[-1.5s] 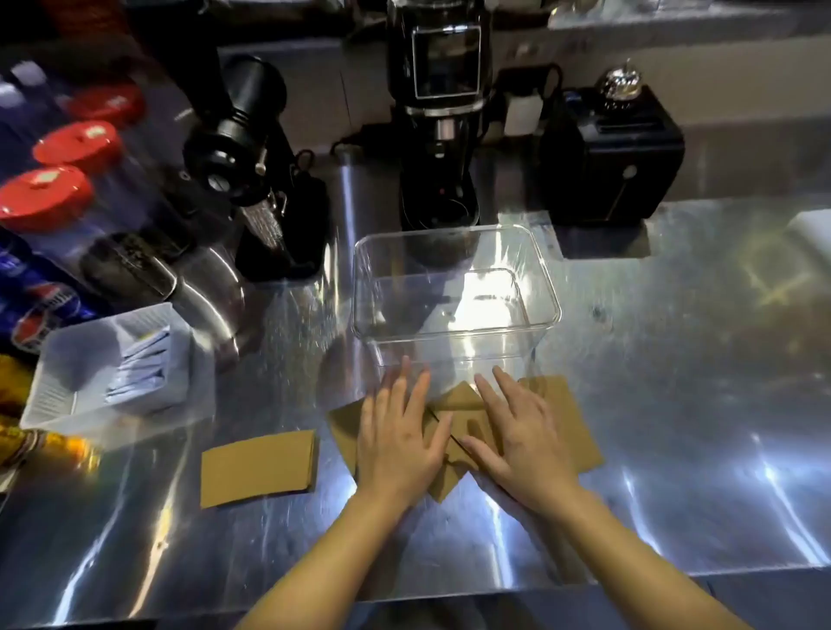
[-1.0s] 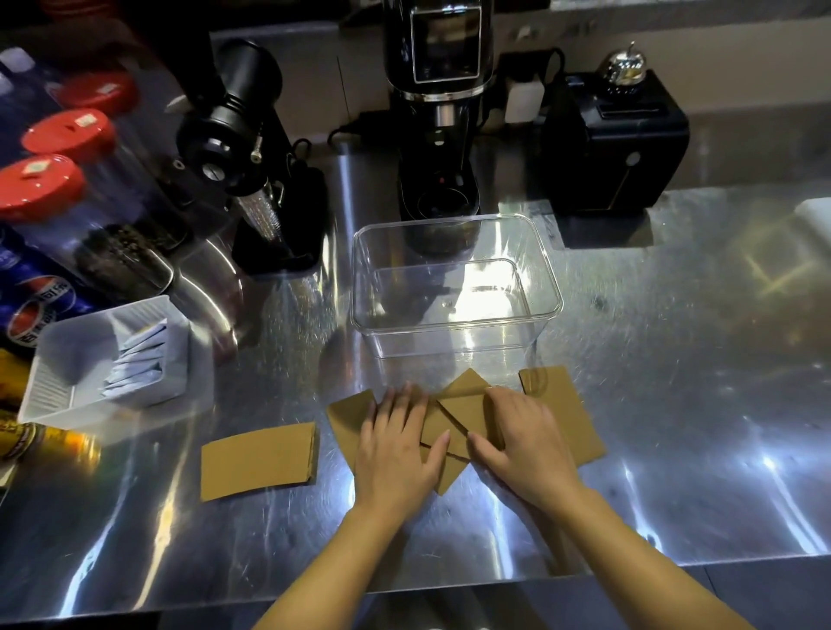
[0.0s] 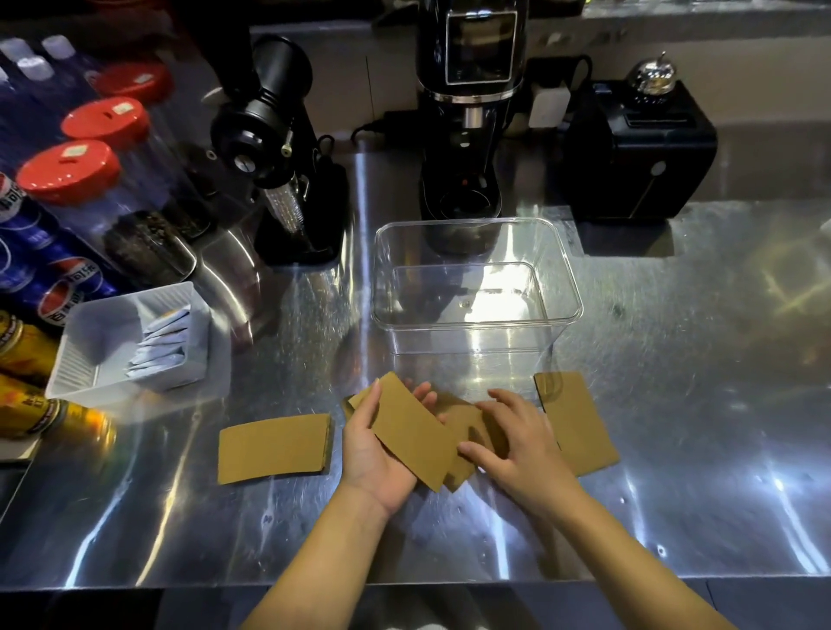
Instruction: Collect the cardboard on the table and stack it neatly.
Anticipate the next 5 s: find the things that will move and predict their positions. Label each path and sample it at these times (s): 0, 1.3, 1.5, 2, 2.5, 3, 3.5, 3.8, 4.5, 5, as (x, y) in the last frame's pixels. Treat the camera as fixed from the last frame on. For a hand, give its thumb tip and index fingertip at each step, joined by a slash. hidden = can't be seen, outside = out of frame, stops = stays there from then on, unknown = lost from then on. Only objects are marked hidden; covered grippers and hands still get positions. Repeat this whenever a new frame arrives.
bunch of brown cardboard sleeves: (410, 431) (426, 413) (428, 424) (466, 432) (478, 436) (451, 415) (385, 411) (339, 417) (378, 437) (356, 438)
brown cardboard sleeve: (475, 435) (440, 424) (437, 427) hidden hidden hidden hidden hidden hidden hidden
brown cardboard sleeve: (576, 422) (576, 422) (576, 422) (570, 413) (561, 414) (467, 401) hidden hidden hidden hidden
brown cardboard sleeve: hidden hidden hidden (410, 405) (410, 405) (410, 405) (410, 405) (429, 423) (441, 408) (372, 425)
left hand: (388, 379)/(417, 381) (435, 384)/(459, 384) (438, 381)/(459, 388) (471, 382)/(492, 389) (485, 385)/(505, 394) (475, 382)/(504, 388) (390, 372)/(406, 370) (331, 376)/(360, 369) (371, 387)/(403, 388) (373, 402)/(396, 393)
right hand: (459, 440)/(470, 396) (418, 443)/(434, 401) (440, 437)/(446, 407) (544, 430)/(586, 399) (542, 438)/(579, 411) (459, 437)/(476, 406) (441, 415)/(449, 398) (424, 464)/(442, 407) (431, 433)/(450, 407) (363, 465)/(380, 435)

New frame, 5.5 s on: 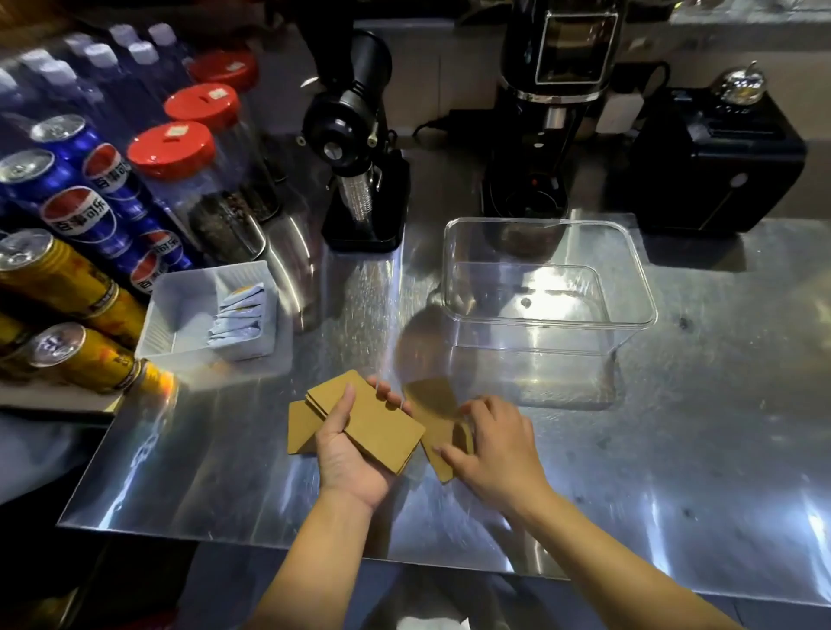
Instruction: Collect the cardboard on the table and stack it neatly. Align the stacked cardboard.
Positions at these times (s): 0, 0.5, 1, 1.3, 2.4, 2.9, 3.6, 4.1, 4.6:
bunch of brown cardboard sleeves: (369, 421) (380, 426) (426, 424) (438, 429) (505, 455) (483, 415) (455, 393) (469, 408) (471, 401)
brown cardboard sleeve: (438, 423) (448, 409) (502, 405) (498, 408) hidden hidden hidden hidden hidden
left hand: (361, 383)/(381, 377) (374, 385)/(393, 381) (427, 382)/(445, 381) (445, 385)/(471, 384) (543, 465)/(551, 434) (495, 466)/(483, 405) (445, 382)/(434, 391) (431, 379)/(447, 394) (461, 392)/(443, 371)
right hand: (437, 440)/(460, 410) (468, 441)/(472, 413) (497, 437)/(515, 415) (480, 446)/(492, 407) (504, 415)/(502, 385) (485, 382)/(490, 390) (486, 352)/(483, 372) (503, 382)/(493, 396) (486, 395)/(497, 383)

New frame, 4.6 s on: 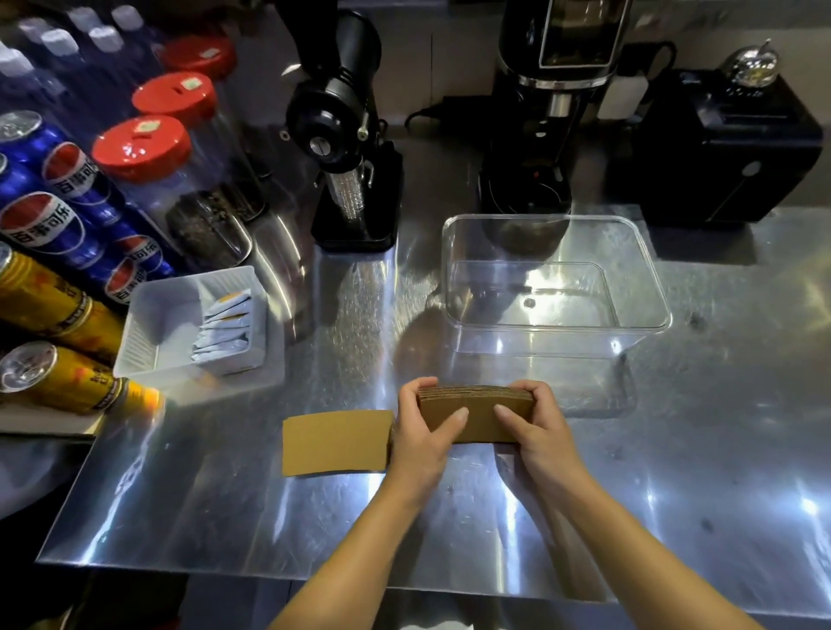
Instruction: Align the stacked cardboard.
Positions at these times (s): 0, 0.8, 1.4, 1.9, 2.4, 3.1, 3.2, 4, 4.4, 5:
bunch of brown cardboard sleeves: (475, 414) (341, 420) (339, 437) (343, 444) (376, 418) (376, 425) (377, 426) (406, 419) (412, 419) (403, 422)
left hand: (465, 405)/(445, 382) (306, 414)/(294, 389) (309, 426)/(284, 411) (334, 444)/(319, 437) (362, 445)/(332, 411) (322, 395)/(350, 392) (325, 390)/(351, 410) (357, 387)/(376, 401) (364, 385)/(385, 401) (388, 451)/(371, 415)
right hand: (491, 406)/(503, 394) (374, 405)/(380, 381) (369, 419)/(380, 394) (372, 427)/(385, 398) (398, 435)/(402, 394) (409, 377)/(403, 402) (411, 372)/(406, 400) (438, 379)/(430, 396) stops

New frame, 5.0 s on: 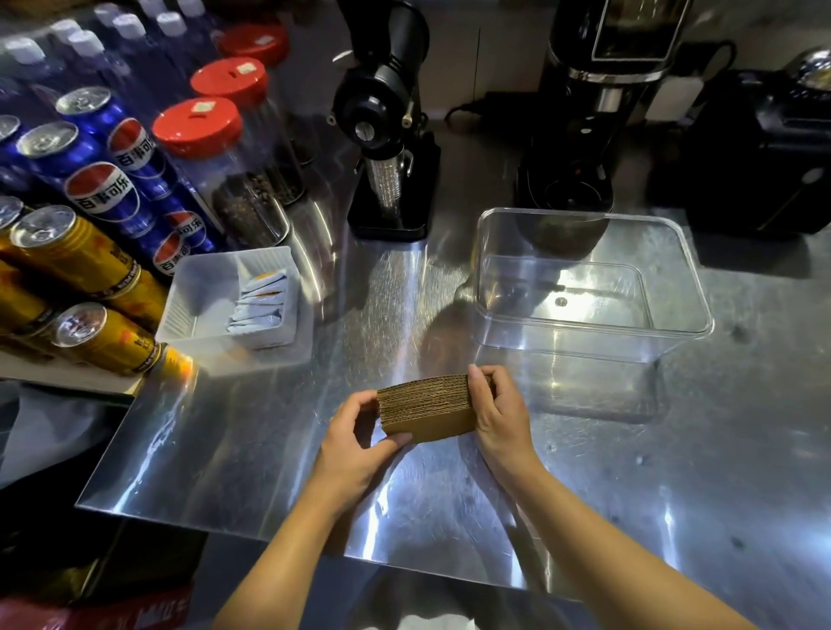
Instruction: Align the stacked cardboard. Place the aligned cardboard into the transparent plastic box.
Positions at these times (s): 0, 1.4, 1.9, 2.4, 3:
bunch of brown cardboard sleeves: (427, 408) (513, 333) (593, 247) (565, 269) (567, 265)
left hand: (409, 435)/(396, 397) (461, 346)/(445, 306) (558, 234)/(526, 224) (532, 259)/(530, 263) (535, 253)/(532, 258)
right hand: (471, 367)/(461, 383) (569, 351)/(587, 322) (632, 250)/(653, 249) (594, 267)/(606, 272) (603, 246)/(615, 250)

